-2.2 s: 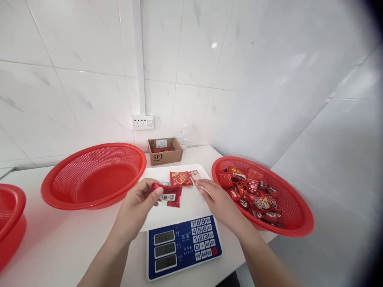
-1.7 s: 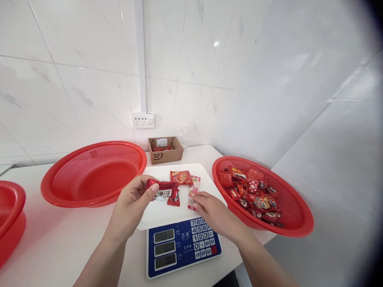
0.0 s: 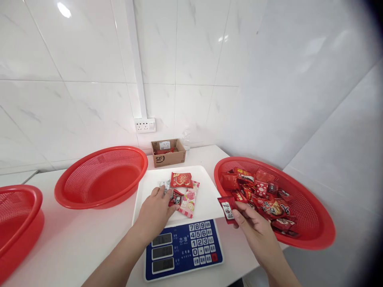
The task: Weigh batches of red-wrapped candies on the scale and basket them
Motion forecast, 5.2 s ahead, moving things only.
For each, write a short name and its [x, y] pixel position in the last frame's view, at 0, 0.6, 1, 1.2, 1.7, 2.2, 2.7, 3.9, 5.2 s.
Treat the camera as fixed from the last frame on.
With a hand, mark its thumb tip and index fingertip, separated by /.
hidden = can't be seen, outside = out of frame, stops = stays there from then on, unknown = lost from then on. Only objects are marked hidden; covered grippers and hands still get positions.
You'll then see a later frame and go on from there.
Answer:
dark red candy with white label: [227, 210] [230, 198] [229, 199] [228, 200] [229, 200] [228, 199] [229, 200] [227, 200] [222, 205]
small white candy packet: [166, 186] [166, 191] [166, 191] [170, 194] [159, 194] [109, 188] stops
red packet with gold emblem: [181, 180] [181, 180] [181, 180] [181, 180] [181, 180] [181, 180] [181, 180] [135, 167] [127, 184]
left hand: [177, 205]/[172, 190] [134, 189]/[131, 182] [157, 192]/[155, 177] [177, 203]/[178, 185] [163, 199]/[165, 186] [165, 190]/[164, 182] [156, 190]/[166, 186] [146, 166]/[143, 155] [167, 209]/[167, 193]
right hand: [232, 208]/[226, 204] [234, 199]/[231, 194] [233, 200]/[230, 195] [233, 200]/[230, 195] [233, 201]/[229, 195] [233, 201]/[230, 196] [234, 201]/[230, 196] [232, 201]/[229, 196] [224, 206]/[219, 203]

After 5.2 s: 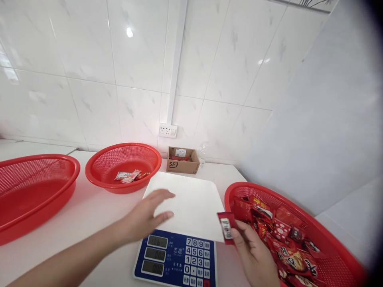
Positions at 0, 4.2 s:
dark red candy with white label: [226, 227] [127, 168]
right hand: [229, 228]/[224, 224] [248, 237]/[245, 236]

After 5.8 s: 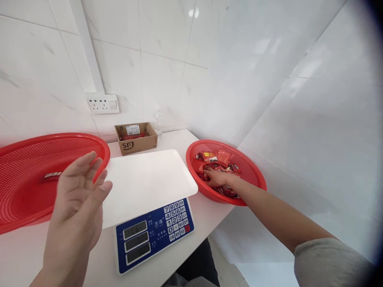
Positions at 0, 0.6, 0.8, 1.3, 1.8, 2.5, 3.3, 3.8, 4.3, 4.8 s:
red polka-dot candy: hidden hidden hidden hidden [136, 168] [112, 164] [143, 176] [144, 190] [150, 185] [154, 183]
small orange-red candy: hidden hidden hidden [196, 156] [134, 188] [150, 179] [162, 184] [146, 177] [145, 173] [145, 173]
small orange-red candy: hidden hidden hidden hidden hidden [98, 166] [111, 171] [104, 170] [111, 173] [111, 176]
left hand: [114, 176]/[94, 153] [112, 177]/[111, 159] [111, 176]/[110, 160] [131, 182]/[135, 169] [129, 173]/[133, 162] [104, 165]/[105, 159] [116, 168]/[121, 167] [108, 168]/[114, 166] [116, 171]/[118, 171] [117, 172]/[119, 174]
right hand: [204, 185]/[200, 173] [214, 155]/[212, 152] [210, 159]/[211, 153] [190, 144]/[188, 141] [121, 177]/[124, 161] [149, 172]/[145, 165] [148, 169]/[154, 174] [149, 183]/[147, 174] [158, 179]/[151, 177] [155, 183]/[152, 177]

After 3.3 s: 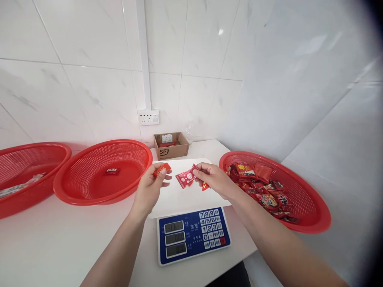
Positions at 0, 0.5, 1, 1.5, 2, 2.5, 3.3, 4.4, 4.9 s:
red polka-dot candy: [186, 177] [182, 190] [187, 187] [191, 186] [191, 181] [193, 179] [195, 177] [195, 183] [195, 184]
small orange-red candy: [205, 186] [186, 179] [185, 176] stops
small orange-red candy: [162, 169] [158, 168] [162, 171] [162, 173] [180, 187] [188, 186] [180, 187] stops
left hand: [168, 167]/[168, 167] [163, 166]/[164, 165] [168, 169]/[167, 170] [168, 171]/[167, 172] [182, 188]/[184, 187] [178, 186]/[179, 179] [176, 187]/[177, 179] [171, 175]/[171, 168] [172, 175]/[172, 169]
right hand: [191, 172]/[194, 177] [188, 186]/[185, 177] [194, 183]/[187, 180] [192, 186]/[188, 181] [186, 183]/[179, 183] [187, 191]/[185, 191] [186, 193]/[182, 195] [197, 184]/[192, 176] [185, 196]/[177, 191]

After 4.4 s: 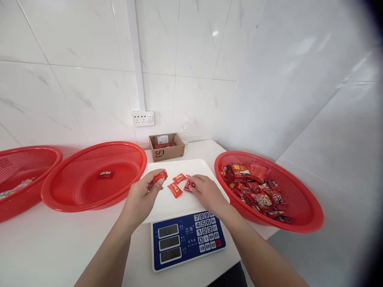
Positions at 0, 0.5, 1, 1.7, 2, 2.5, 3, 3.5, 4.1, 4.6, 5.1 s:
small orange-red candy: [160, 176] [160, 177] [161, 178] [164, 184] [175, 197] [180, 208] [180, 201] [180, 204] [177, 199] [180, 195] [181, 194]
left hand: [163, 178]/[164, 171] [164, 179]/[165, 172] [165, 179]/[166, 172] [168, 184]/[167, 185] [177, 200]/[179, 202] [174, 204]/[167, 216] [172, 197]/[171, 206] [177, 203]/[185, 200] [175, 201]/[179, 188] [174, 202]/[178, 190] [173, 195]/[175, 183]
right hand: [192, 186]/[187, 178] [180, 199]/[172, 194] [191, 191]/[182, 184] [185, 186]/[180, 180] [180, 199]/[176, 203] [184, 209]/[189, 217] [187, 202]/[189, 209] [192, 195]/[184, 187] [188, 201]/[180, 194] [188, 203]/[177, 198] [196, 196]/[188, 188]

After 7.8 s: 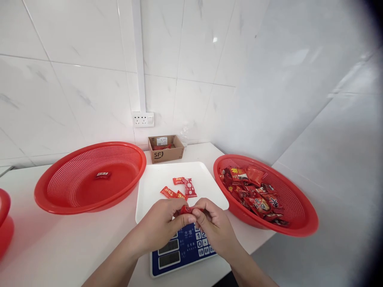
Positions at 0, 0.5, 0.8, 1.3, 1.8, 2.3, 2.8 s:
small dark red candy: [185, 210] [187, 213] [186, 213] [183, 183] [177, 187] stops
left hand: [193, 215]/[184, 224] [199, 223]/[186, 228] [197, 221]/[182, 227] [155, 179]/[153, 178] [162, 184]/[160, 182] [165, 186]/[164, 184] [166, 187]/[165, 185]
right hand: [192, 208]/[193, 219] [193, 213]/[195, 232] [190, 213]/[192, 224] [188, 182]/[184, 184] [185, 189]/[175, 187] [183, 188]/[176, 186] [179, 187]/[176, 186]

